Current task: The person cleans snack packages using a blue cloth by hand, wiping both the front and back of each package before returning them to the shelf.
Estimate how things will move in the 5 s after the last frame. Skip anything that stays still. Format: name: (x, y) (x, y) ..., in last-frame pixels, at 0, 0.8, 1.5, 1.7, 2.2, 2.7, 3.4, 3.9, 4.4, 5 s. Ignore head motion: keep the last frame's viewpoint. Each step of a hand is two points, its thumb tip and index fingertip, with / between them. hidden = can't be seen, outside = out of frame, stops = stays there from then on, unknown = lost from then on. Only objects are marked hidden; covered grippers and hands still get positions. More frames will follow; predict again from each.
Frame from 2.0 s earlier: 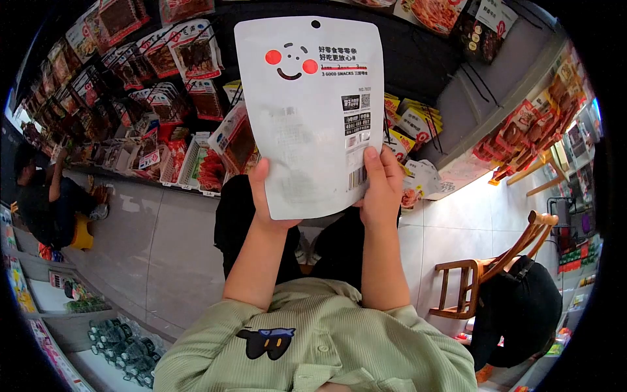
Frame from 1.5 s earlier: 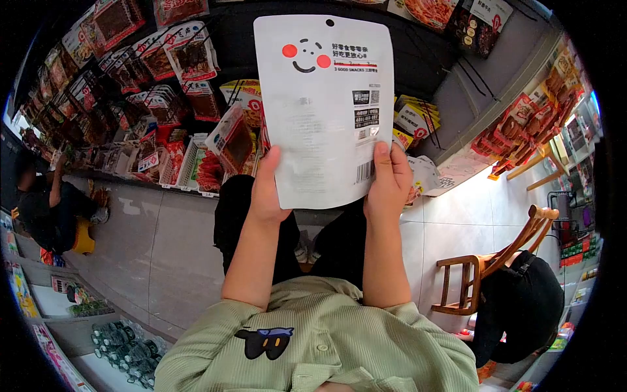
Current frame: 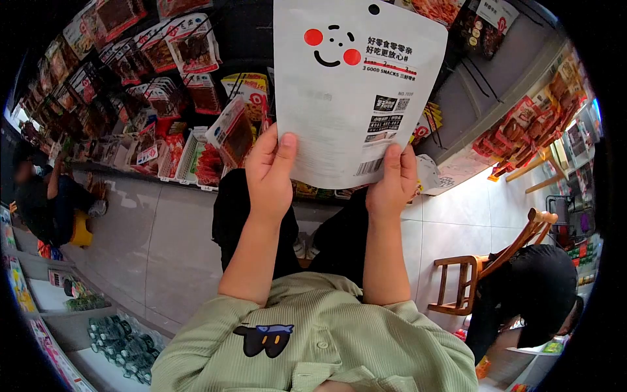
white snack pouch with smiley face and meat picture: (348, 100) (343, 100) (341, 100) (338, 101) (328, 97) (337, 103) (332, 96) (328, 90) (352, 94) (348, 96)
right hand: (393, 147)/(386, 132) (390, 146)/(381, 132) (386, 138)/(376, 129) (384, 138)/(374, 128) (434, 206)/(431, 189) (387, 390)/(382, 374) (411, 371)/(398, 335) (409, 137)/(410, 120) (388, 135)/(381, 122) (382, 137)/(377, 125)

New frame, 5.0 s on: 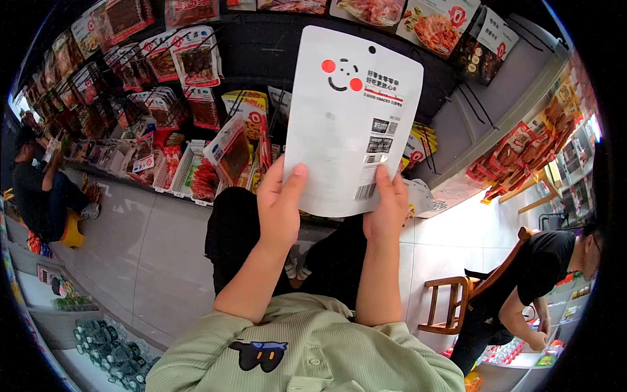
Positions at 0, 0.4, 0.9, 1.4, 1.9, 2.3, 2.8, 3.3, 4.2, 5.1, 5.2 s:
white snack pouch with smiley face and meat picture: (348, 125) (341, 128) (345, 130) (359, 125) (348, 123) (326, 127) (301, 127) (300, 136) (312, 135) (321, 139) (322, 138)
left hand: (300, 166)/(302, 146) (307, 168)/(297, 144) (304, 165)/(307, 153) (339, 192)/(315, 141) (346, 190)/(309, 142) (348, 190)/(302, 139) (327, 187)/(297, 138) (303, 175)/(316, 151) (267, 172)/(299, 149) (274, 164)/(301, 151) (276, 163)/(296, 153)
right hand: (379, 166)/(374, 154) (370, 167)/(363, 158) (380, 165)/(372, 156) (384, 167)/(376, 158) (369, 175)/(360, 162) (342, 182)/(343, 158) (321, 201)/(323, 160) (322, 191)/(324, 159) (358, 174)/(368, 150) (366, 173)/(363, 160) (367, 172)/(363, 161)

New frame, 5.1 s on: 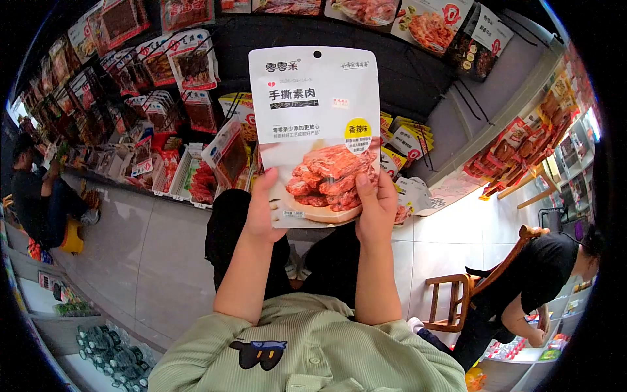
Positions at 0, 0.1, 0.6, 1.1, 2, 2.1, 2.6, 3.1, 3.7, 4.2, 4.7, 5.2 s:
white snack pouch with smiley face and meat picture: (317, 139) (319, 138) (315, 136) (321, 139) (345, 137) (350, 137) (359, 134) (339, 131) (332, 131) (300, 131) (320, 125) (339, 134)
left hand: (272, 165)/(298, 152) (273, 164)/(293, 154) (276, 163)/(290, 153) (283, 167)/(300, 163) (348, 222)/(329, 151) (354, 227)/(334, 150) (342, 207)/(335, 164) (299, 168)/(306, 158) (295, 163)/(301, 151) (291, 166)/(298, 155) (283, 162)/(287, 151) (262, 156)/(255, 127)
right hand: (363, 172)/(360, 160) (363, 171)/(359, 161) (355, 173)/(355, 159) (364, 168)/(358, 159) (358, 168)/(346, 164) (358, 170)/(346, 164) (367, 166)/(354, 158) (363, 171)/(364, 156) (341, 195)/(362, 156) (311, 214)/(322, 162) (332, 187)/(344, 164) (379, 168)/(362, 159)

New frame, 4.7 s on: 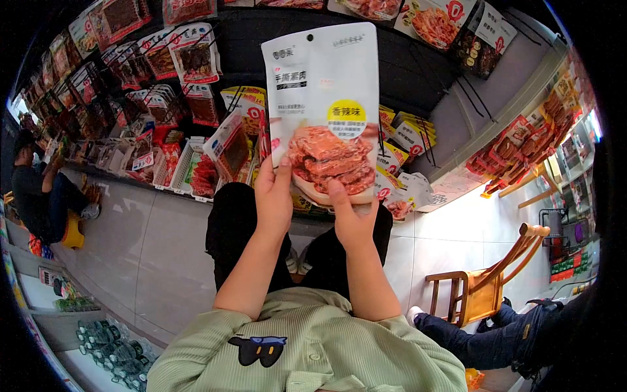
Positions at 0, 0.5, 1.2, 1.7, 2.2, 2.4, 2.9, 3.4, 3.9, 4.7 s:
white snack pouch with smiley face and meat picture: (323, 118) (342, 127) (341, 126) (341, 124) (319, 125) (302, 131) (288, 143) (272, 155) (273, 162) (270, 163)
left hand: (285, 154)/(290, 143) (265, 146)/(258, 117) (117, 377)/(21, 177) (170, 261)/(171, 74) (270, 143)/(263, 124) (274, 147)/(260, 126) (272, 145)/(289, 141) (258, 142)/(284, 136) (265, 150)/(292, 146) (263, 152)/(290, 145)
right hand: (335, 180)/(347, 157) (382, 161)/(365, 152) (379, 163)/(363, 154) (378, 161)/(361, 153) (354, 171)/(362, 153) (328, 179)/(334, 159) (278, 210)/(301, 161) (262, 241)/(268, 176) (264, 221)/(285, 160) (283, 200)/(320, 151)

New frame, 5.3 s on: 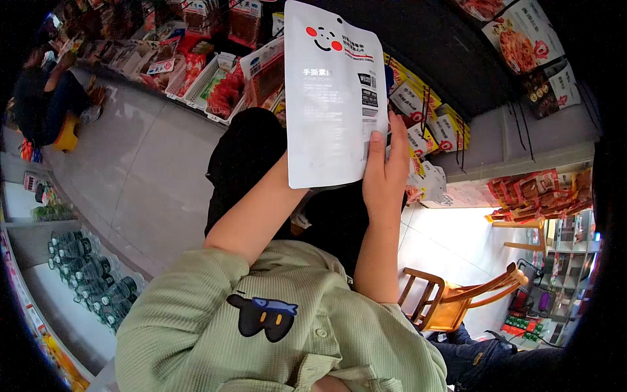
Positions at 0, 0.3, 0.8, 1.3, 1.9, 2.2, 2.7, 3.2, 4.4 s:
white snack pouch with smiley face and meat picture: (335, 100) (330, 102) (327, 98) (329, 92) (374, 81) (393, 84) (400, 83) (409, 107) (443, 194)
left hand: (319, 89)/(348, 91) (317, 86)/(346, 88) (317, 79)/(347, 79) (309, 91)/(342, 88) (337, 81)/(353, 77) (359, 92)/(366, 86) (350, 84)/(356, 83) (377, 100)/(379, 102) (443, 176)/(438, 182)
right hand: (379, 132)/(393, 114) (359, 137)/(374, 111) (320, 154)/(371, 107) (321, 164)/(356, 107) (410, 153)/(411, 132) (435, 153)/(424, 132) (433, 145)/(433, 136) (426, 158)/(433, 150) (428, 224)/(422, 215)

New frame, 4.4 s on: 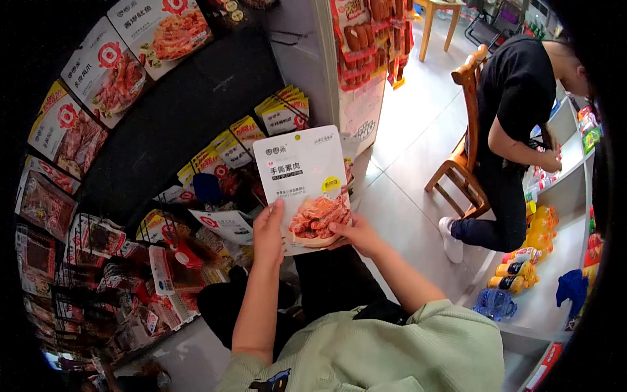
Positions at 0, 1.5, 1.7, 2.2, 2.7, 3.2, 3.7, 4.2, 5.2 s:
white snack pouch with smiley face and meat picture: (305, 191) (276, 210) (267, 219) (262, 228) (252, 231) (249, 234) (244, 235) (259, 231) (262, 233)
left hand: (277, 196)/(288, 196) (287, 238)/(263, 215) (278, 250)/(269, 218) (259, 247)/(271, 228) (238, 255)/(249, 237) unknown
right hand: (332, 220)/(326, 216) (302, 249)/(286, 219) (286, 251)/(276, 216) (280, 250)/(272, 216) (282, 253)/(294, 200) (289, 249)/(290, 214) (291, 254)/(276, 227) (297, 237)/(292, 213) (284, 260)/(276, 243)

